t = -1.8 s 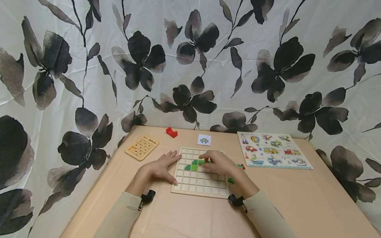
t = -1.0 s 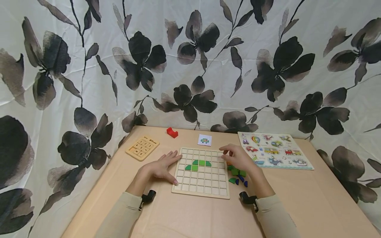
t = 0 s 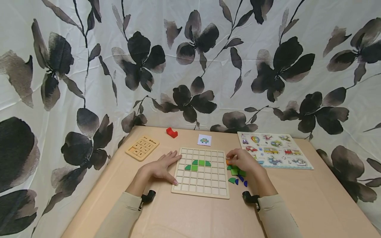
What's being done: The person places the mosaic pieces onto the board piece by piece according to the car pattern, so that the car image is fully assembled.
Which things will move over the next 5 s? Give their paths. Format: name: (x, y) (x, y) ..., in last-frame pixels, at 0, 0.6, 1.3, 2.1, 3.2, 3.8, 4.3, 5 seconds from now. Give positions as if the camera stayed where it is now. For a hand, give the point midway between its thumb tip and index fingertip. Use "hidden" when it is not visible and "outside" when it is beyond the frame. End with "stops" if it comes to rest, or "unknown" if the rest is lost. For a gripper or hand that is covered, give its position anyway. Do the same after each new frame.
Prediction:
orange square tile: (229, 162) (228, 162) (228, 161) (225, 156) (210, 159) (203, 163) (202, 166) (201, 167)
right hand: (226, 161) (227, 161) (227, 162) (223, 155) (209, 160) (202, 165) (200, 167) (199, 169)

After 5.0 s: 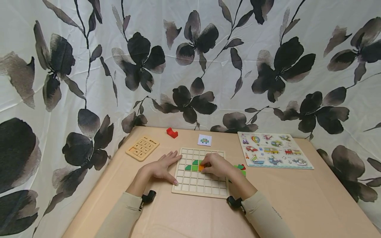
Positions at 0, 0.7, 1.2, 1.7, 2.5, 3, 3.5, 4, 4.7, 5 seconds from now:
right hand: (199, 170) (199, 170) (199, 168) (212, 160) (233, 156) (241, 162) (243, 168) (242, 169) (242, 168) (240, 165)

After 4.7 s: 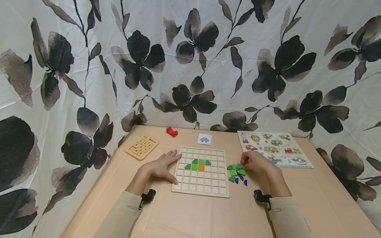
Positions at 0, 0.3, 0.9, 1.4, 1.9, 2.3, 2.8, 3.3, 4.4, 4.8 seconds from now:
red quarter-circle tile: (243, 165) (240, 162) (230, 157) (223, 157) (215, 159) (209, 165) (208, 167) stops
right hand: (242, 167) (240, 164) (230, 157) (221, 156) (213, 158) (208, 165) (207, 170) (207, 170) (211, 164) (224, 158)

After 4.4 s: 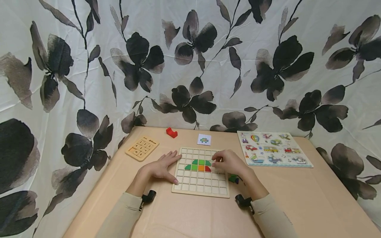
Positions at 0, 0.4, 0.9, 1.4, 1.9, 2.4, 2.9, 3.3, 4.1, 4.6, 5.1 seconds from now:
dark green quarter-circle tile: (239, 167) (239, 167) (239, 167) (238, 167) (237, 167) (234, 163) (227, 160) (222, 161) (215, 167) stops
right hand: (211, 164) (223, 158) (232, 161) (235, 168) (235, 170) (233, 163) (225, 162) (219, 161) (212, 168) stops

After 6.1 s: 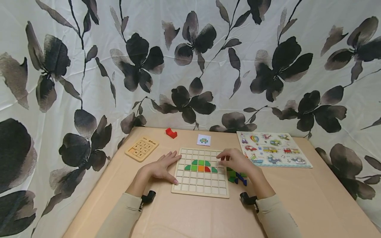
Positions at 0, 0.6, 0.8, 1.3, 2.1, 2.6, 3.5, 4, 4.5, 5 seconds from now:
dark green quarter-circle tile: (229, 168) (229, 168) (229, 168) (229, 168) (230, 165) (219, 157) (193, 167) (189, 172) stops
right hand: (217, 162) (228, 160) (228, 162) (228, 168) (228, 166) (216, 159) (191, 168) (186, 171) (184, 172) (183, 173)

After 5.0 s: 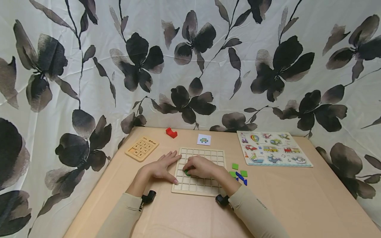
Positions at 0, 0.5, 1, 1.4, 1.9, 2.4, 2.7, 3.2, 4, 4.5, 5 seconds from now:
light green square tile: (235, 166) (235, 166) (235, 166) (235, 166) (235, 166) (235, 166) (234, 165) (234, 165) (233, 166) (223, 160) (211, 158)
right hand: (183, 173) (183, 174) (192, 166) (211, 158) (225, 158) (231, 165) (232, 167) (232, 168) (231, 166) (222, 159) (209, 158)

